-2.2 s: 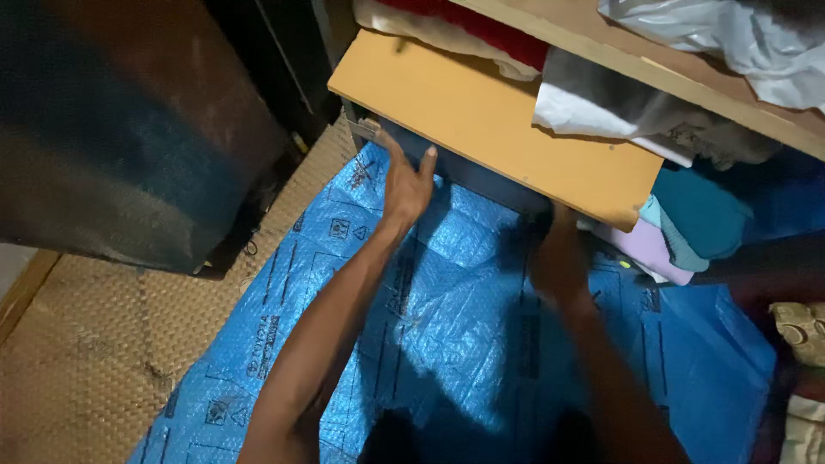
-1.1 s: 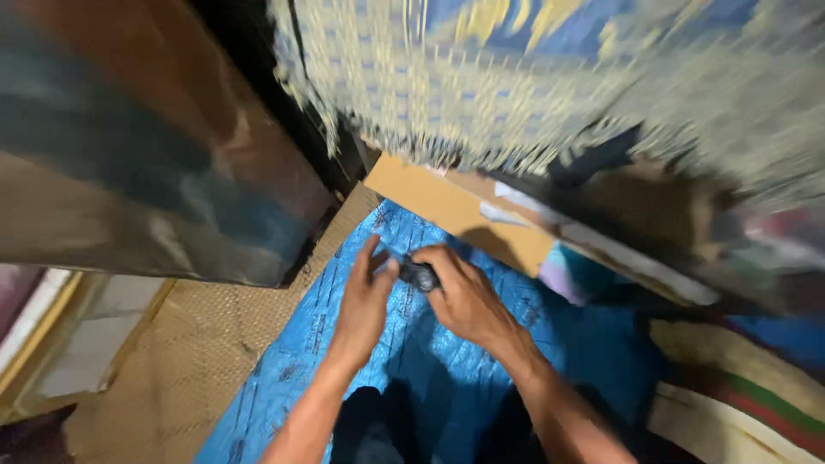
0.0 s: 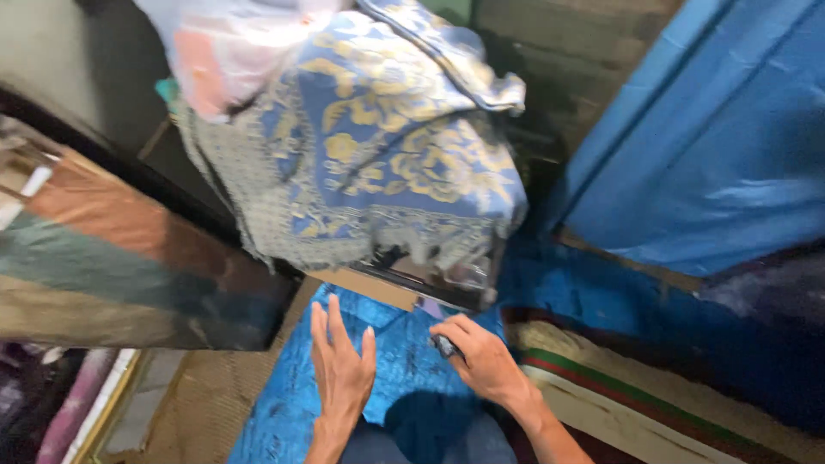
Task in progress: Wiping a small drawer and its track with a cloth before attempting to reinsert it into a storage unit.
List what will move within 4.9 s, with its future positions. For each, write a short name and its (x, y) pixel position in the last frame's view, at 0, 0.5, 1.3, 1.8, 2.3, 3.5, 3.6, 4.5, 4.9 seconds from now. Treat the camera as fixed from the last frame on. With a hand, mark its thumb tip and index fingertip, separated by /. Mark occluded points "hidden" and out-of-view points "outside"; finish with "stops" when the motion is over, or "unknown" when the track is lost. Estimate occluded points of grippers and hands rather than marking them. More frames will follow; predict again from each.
crumpled black plastic wiping rag: (446, 345) (431, 319) (452, 193) (427, 143) (462, 116) (515, 54) (516, 52) (507, 46) (509, 41)
left hand: (371, 330)/(332, 296) (392, 327)/(346, 294) (420, 190)/(388, 144) (399, 172)/(358, 131) (434, 146)/(383, 124) (516, 92)/(477, 60) (515, 89)/(477, 53) (512, 83)/(472, 49) (510, 81)/(471, 42)
right hand: (453, 357)/(434, 333) (440, 327)/(423, 307) (468, 206)/(446, 175) (437, 156)/(411, 119) (475, 129)/(452, 104) (524, 60)/(503, 48) (524, 58)/(503, 45) (517, 56)/(495, 40) (518, 52)/(497, 32)

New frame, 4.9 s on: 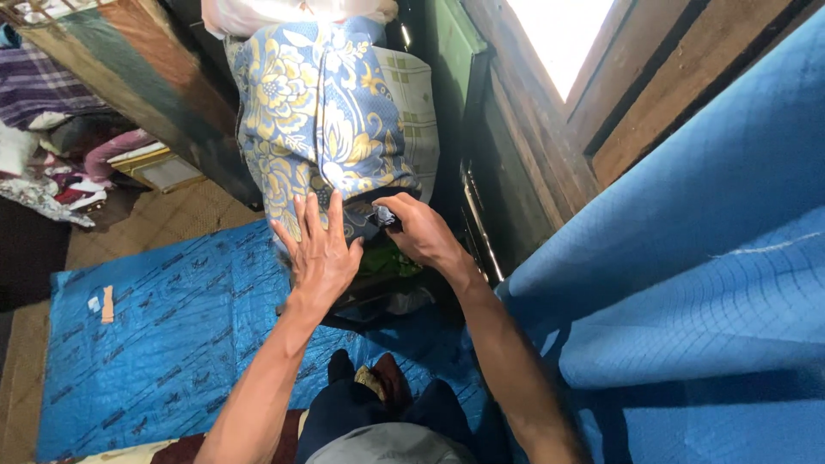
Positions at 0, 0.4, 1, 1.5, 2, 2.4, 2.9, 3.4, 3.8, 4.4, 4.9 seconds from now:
crumpled black plastic wiping rag: (385, 217) (375, 215) (396, 214) (421, 216) (368, 211) (380, 120) (422, 147) (456, 169) (415, 174) (434, 193) (439, 199)
blue and yellow floral fringed blanket: (313, 126) (313, 126) (313, 126) (313, 126) (314, 128) (323, 128) (339, 140) (328, 126) (325, 124) (336, 135) (338, 140)
left hand: (360, 242)/(333, 190) (356, 240)/(329, 186) (360, 246)/(333, 199) (363, 254)/(336, 207) (346, 255)/(316, 218) (331, 254)/(302, 212) (344, 243)/(328, 198) (348, 222)/(353, 188) (350, 218)/(354, 210) (363, 235)/(369, 226) (370, 246)/(372, 243)
right hand: (387, 230)/(377, 201) (386, 226)/(367, 197) (400, 226)/(391, 200) (429, 219)/(413, 200) (368, 217)/(370, 197) (378, 121)/(385, 116) (479, 171)/(499, 176) (444, 166)/(449, 166) (403, 174)/(409, 170) (430, 190)/(440, 180) (438, 181)/(448, 175)

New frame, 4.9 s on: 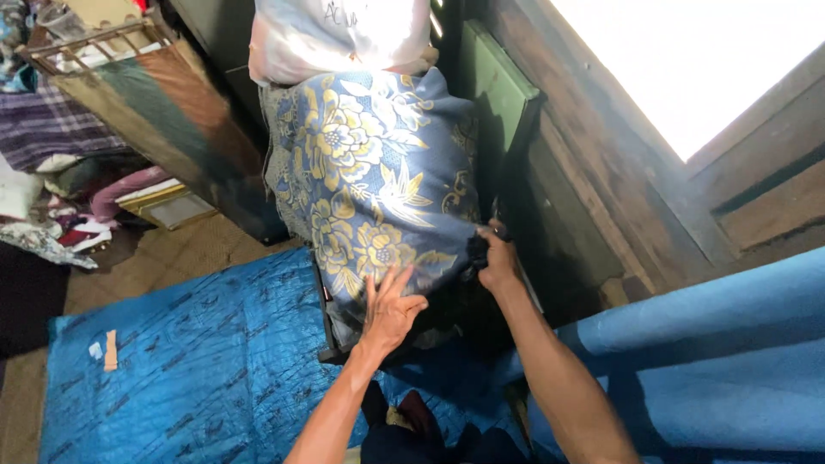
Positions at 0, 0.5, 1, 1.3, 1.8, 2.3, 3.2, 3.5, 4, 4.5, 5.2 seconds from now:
crumpled black plastic wiping rag: (480, 249) (486, 266) (490, 257) (486, 259) (486, 262) (482, 270) (482, 267) (482, 268) (492, 245) (457, 246) (435, 246)
left hand: (422, 306)/(423, 303) (440, 305)/(407, 254) (417, 277)/(409, 249) (397, 294)/(389, 278) (404, 310)/(394, 278) (409, 302)/(392, 274) (395, 301)/(396, 293) (391, 323)/(389, 314) (399, 288)/(372, 257) (387, 297)/(377, 259) (381, 300)/(376, 267)
right hand: (478, 231)/(487, 224) (481, 246)/(486, 236) (484, 239)/(488, 225) (485, 237)/(491, 223) (486, 244)/(488, 230) (486, 253)/(488, 238) (485, 245)/(481, 231) (483, 245)/(481, 230) (487, 249)/(487, 238) (470, 261)/(452, 231) (444, 255)/(429, 220)

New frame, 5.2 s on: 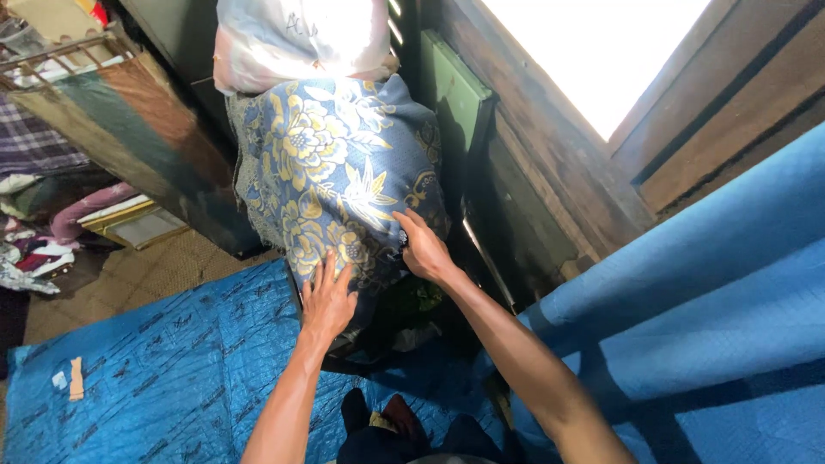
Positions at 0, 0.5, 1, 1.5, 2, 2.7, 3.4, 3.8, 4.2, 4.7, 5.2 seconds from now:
crumpled black plastic wiping rag: (404, 238) (389, 237) (390, 252) (356, 235) (300, 188) (326, 172) (320, 161) (286, 169) (262, 274) (255, 330) (263, 342)
blue and yellow floral fringed blanket: (335, 180) (338, 191) (336, 184) (336, 186) (369, 173) stops
left hand: (354, 296)/(347, 263) (344, 297)/(340, 261) (349, 310)/(341, 281) (320, 302)/(313, 270) (234, 289)/(219, 256) (156, 302)/(131, 275) (175, 200)/(167, 168) (192, 209)/(192, 177) (168, 251)/(177, 220) (168, 275)/(180, 245) (178, 294)/(190, 264)
right hand: (413, 247)/(396, 213) (401, 252)/(385, 221) (401, 261)/(383, 238) (341, 232)/(345, 225) (302, 195)/(293, 159) (322, 176)/(321, 156) (325, 159)/(317, 151) (292, 169)/(285, 148) (266, 278)/(270, 250) (257, 321)/(271, 308) (260, 338)/(273, 323)

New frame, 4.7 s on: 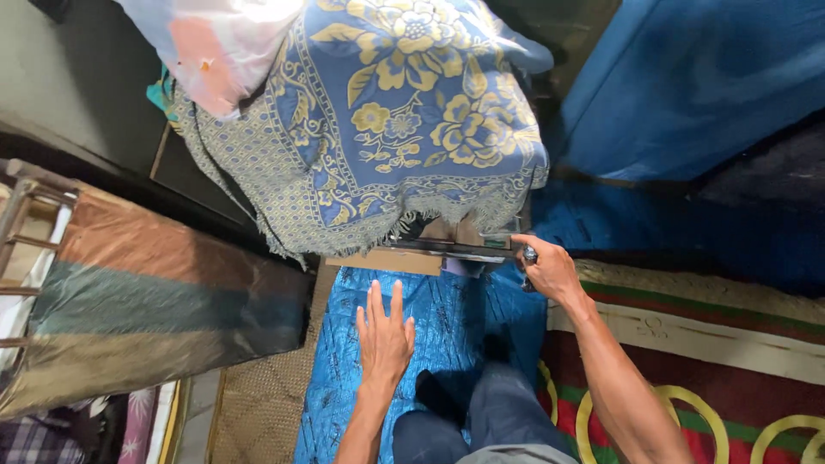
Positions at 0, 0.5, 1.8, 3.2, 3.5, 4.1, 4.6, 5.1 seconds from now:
crumpled black plastic wiping rag: (528, 260) (541, 263) (506, 182) (545, 253) (547, 261) (536, 254) (560, 244) (571, 278)
left hand: (410, 320)/(395, 283) (433, 325)/(418, 288) (387, 330)/(366, 297) (502, 279)/(493, 255) (519, 271)/(509, 247) (493, 272)/(486, 259) (508, 262)/(500, 246) (464, 254)/(453, 244)
right hand: (520, 254)/(515, 236) (534, 264)/(525, 248) (512, 187)/(501, 138) (536, 251)/(543, 229) (539, 252)/(544, 236) (534, 248)/(533, 239) (556, 237)/(558, 226) (568, 274)/(581, 261)

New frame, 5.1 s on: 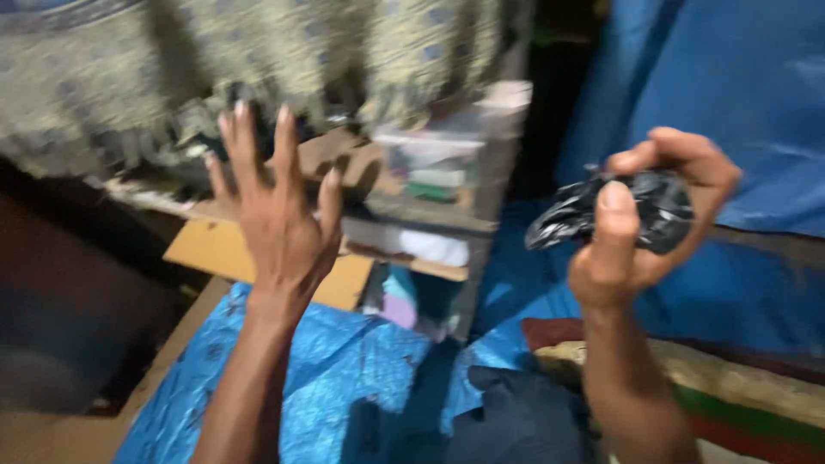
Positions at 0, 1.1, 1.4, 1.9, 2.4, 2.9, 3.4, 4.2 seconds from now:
crumpled black plastic wiping rag: (625, 213) (506, 230) (458, 239) (366, 239) (281, 164) (410, 244) (660, 173) (562, 178)
left hand: (336, 174)/(290, 114) (272, 157)/(203, 86) (204, 174)/(138, 100) (166, 181)/(111, 113) (194, 172)/(138, 127) (142, 150)/(96, 114) (204, 151)/(158, 105) (327, 178)/(306, 120)
right hand: (614, 193)/(656, 151) (477, 240)/(544, 221) (435, 245)/(463, 223) (376, 223)/(351, 203) (228, 204)/(191, 168) (417, 208)/(408, 177) (665, 164)/(709, 150) (553, 179)/(569, 130)

